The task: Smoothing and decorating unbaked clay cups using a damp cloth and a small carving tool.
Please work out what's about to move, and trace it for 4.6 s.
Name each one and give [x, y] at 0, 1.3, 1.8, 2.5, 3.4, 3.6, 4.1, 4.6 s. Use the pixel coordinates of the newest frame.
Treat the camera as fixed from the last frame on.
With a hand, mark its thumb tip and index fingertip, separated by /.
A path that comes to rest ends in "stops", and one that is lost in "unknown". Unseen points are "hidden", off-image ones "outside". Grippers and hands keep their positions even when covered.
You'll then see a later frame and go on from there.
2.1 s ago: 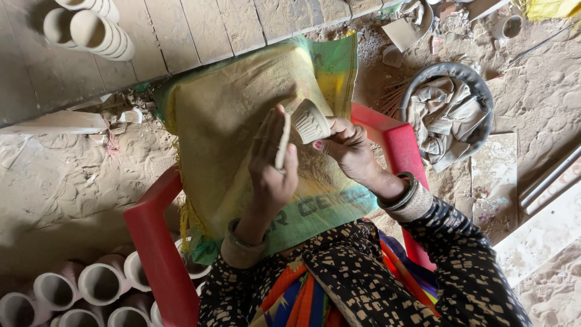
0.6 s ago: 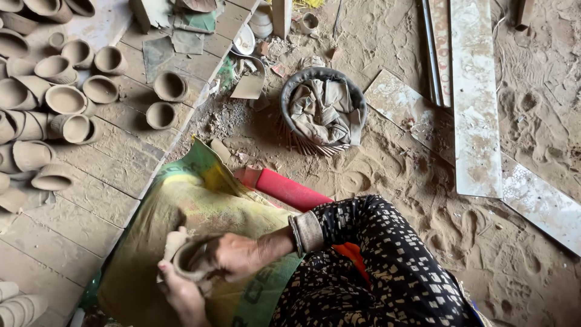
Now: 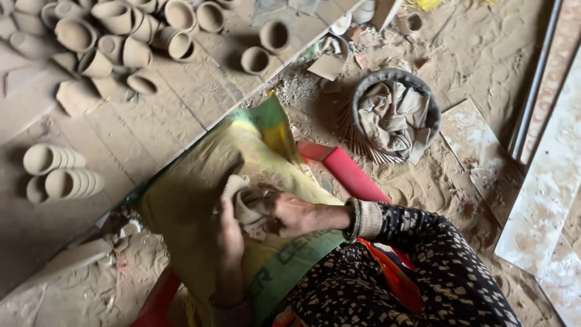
ribbed clay cup: [253, 203] [99, 207] [103, 207] hidden hidden hidden hidden hidden
clay-stained smoothing cloth: [238, 195] [270, 208] [279, 219] [249, 217] [238, 187] [237, 188] [245, 184] [236, 184]
tall stack of clay cups: [73, 183] [73, 183] [73, 183] [73, 183] [105, 237] [52, 282] outside outside
left hand: [228, 197]/[241, 185] [240, 201]/[252, 189] [245, 200]/[255, 190] [227, 205]/[241, 199] [90, 250]/[107, 239] [31, 298]/[57, 275] outside [26, 253]/[53, 250]
right hand: [265, 230]/[246, 221] [123, 210]/[113, 208] [123, 209]/[118, 209] [245, 203]/[242, 197] [237, 175]/[235, 168] [237, 176]/[233, 167] [247, 174]/[244, 166] [241, 176]/[236, 167]

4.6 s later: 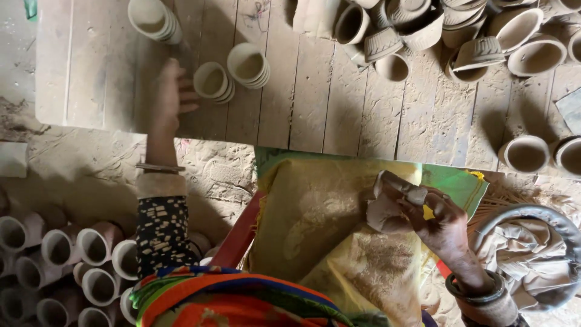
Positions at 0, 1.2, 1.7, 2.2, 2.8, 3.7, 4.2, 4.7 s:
clay-stained smoothing cloth: [392, 203] [389, 202] [392, 205] [394, 200] [397, 204] [383, 187] [395, 191] [400, 193]
tall stack of clay cups: [154, 19] [162, 25] [162, 22] [259, 49] stops
tall stack of clay cups: [249, 65] [249, 65] [249, 65] [252, 65] outside outside stops
left hand: [172, 62]/[184, 73] [175, 47]/outside [165, 50]/[126, 13] [233, 68]/[235, 67] [151, 5]/[160, 5] [296, 181]/[295, 189] [273, 173]/[274, 180] [430, 116]/[435, 120]
right hand: [407, 206]/[411, 193] [405, 205]/[412, 194] [408, 210]/[414, 199] [408, 207]/[416, 199] [410, 215]/[422, 205] [396, 196]/[406, 197] [409, 204]/[419, 192] [413, 206]/[423, 197]

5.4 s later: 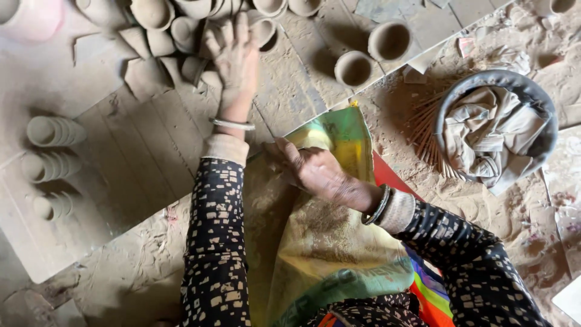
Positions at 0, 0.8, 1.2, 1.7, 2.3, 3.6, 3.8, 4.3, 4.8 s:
clay-stained smoothing cloth: [281, 160] [284, 154] [282, 153] [282, 153] [288, 169] [283, 167] [282, 167] [281, 166] [285, 163]
ribbed clay cup: hidden [237, 137] [244, 142] [241, 180] [245, 162] [301, 75] stops
small ribbed clay cup: [263, 34] [263, 34] [263, 34] [263, 34] [263, 34] [263, 34] [263, 34] [220, 89] [241, 122]
left hand: [249, 49]/[258, 24] [221, 149]/[248, 147] [229, 154]/[253, 154] [213, 178]/[244, 156] [262, 175]/[229, 145] [245, 89]/[233, 70] [222, 96]/[214, 83] [234, 108]/[221, 85] [225, 134]/[243, 131]
right hand: [288, 168]/[280, 137] [297, 163]/[281, 145] [296, 161]/[280, 141] [296, 162]/[282, 143] [290, 180]/[282, 156] [289, 179]/[284, 165] [292, 180]/[282, 164] [291, 179]/[280, 162] [294, 178]/[284, 159]

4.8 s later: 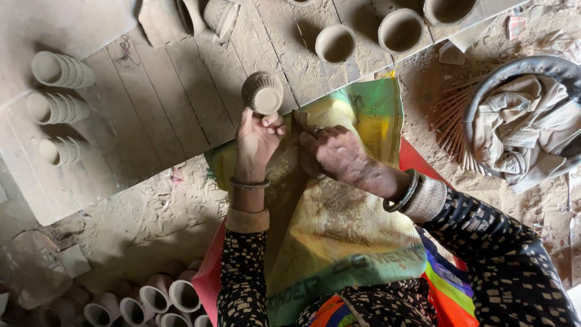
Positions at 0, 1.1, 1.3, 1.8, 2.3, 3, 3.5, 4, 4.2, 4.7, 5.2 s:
clay-stained smoothing cloth: [306, 142] [304, 142] [304, 145] [305, 145] [311, 138] [311, 143] [309, 143] [309, 146] [309, 146] [304, 144] [260, 157]
small ribbed clay cup: [263, 94] [228, 102] [216, 94] stops
ribbed clay cup: hidden hidden hidden hidden hidden [239, 86] [264, 104] [263, 107] [260, 136] [269, 162] [322, 169]
left hand: [245, 106]/[264, 104] [228, 112]/[221, 101] [219, 114]/[212, 102] [206, 69]/[192, 47] outside [228, 111]/[244, 97] [246, 121]/[276, 110] [245, 128]/[272, 114] [236, 139]/[264, 124] [234, 145]/[269, 153] [317, 204]/[293, 179]
right hand: [315, 158]/[306, 137] [317, 160]/[305, 137] [319, 161]/[306, 135] [321, 161]/[306, 135] [314, 150]/[309, 134] [325, 155]/[314, 130] [329, 148]/[313, 121] [330, 150]/[316, 122] [329, 144]/[316, 122] [325, 138]/[318, 122] [348, 133]/[321, 140]

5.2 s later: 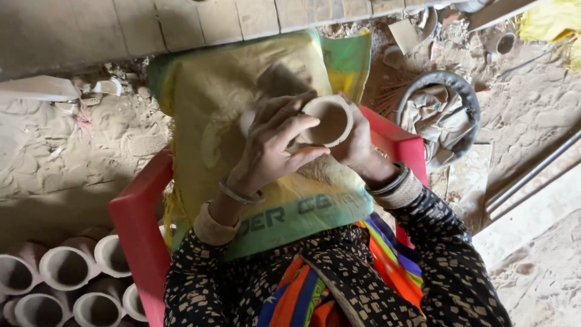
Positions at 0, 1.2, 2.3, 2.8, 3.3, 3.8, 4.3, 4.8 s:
clay-stained smoothing cloth: [277, 88] [232, 110] [261, 123] [262, 123] [276, 142] [297, 128] [278, 116] [295, 137]
ribbed clay cup: [325, 121] [335, 115] [301, 119] [300, 114] [302, 114] [308, 109] [294, 126] [312, 128]
left hand: [326, 149]/[311, 117] [238, 126]/[242, 121] [263, 125]/[263, 111] [270, 134]/[276, 124] [287, 141]/[274, 106] [299, 127]/[289, 90] [265, 107]/[274, 85] [304, 142]/[304, 111]
right hand: [346, 95]/[317, 99] [363, 90]/[302, 87] [318, 131]/[318, 118] [311, 139]/[306, 119] [309, 138]/[303, 123] [309, 131]/[305, 121] [299, 150]/[297, 140] [304, 129]/[301, 115]

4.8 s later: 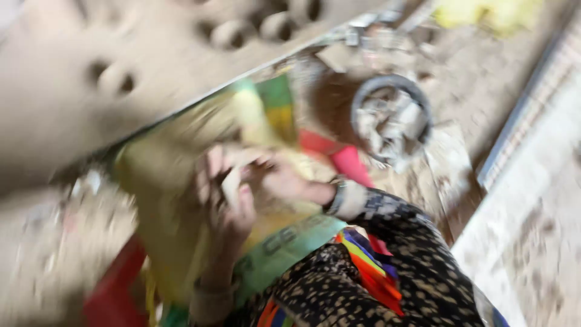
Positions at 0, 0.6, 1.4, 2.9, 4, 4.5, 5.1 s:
clay-stained smoothing cloth: [232, 184] [212, 166] [215, 173] [206, 167] [246, 152] [242, 164] [252, 154]
ribbed clay cup: [247, 171] [233, 156] [238, 168] [271, 162] [244, 168] [246, 170] [251, 161]
left hand: [241, 186]/[230, 160] [218, 175]/[209, 169] [222, 182]/[215, 171] [206, 177]/[204, 163] [250, 159]/[245, 119] [263, 177]/[251, 136] [271, 178]/[255, 142]
right hand: [245, 172]/[236, 162] [231, 168]/[221, 155] [241, 174]/[228, 162] [270, 128]/[268, 144] [248, 145]/[237, 150] [253, 140]/[240, 135] [262, 139]/[251, 134]

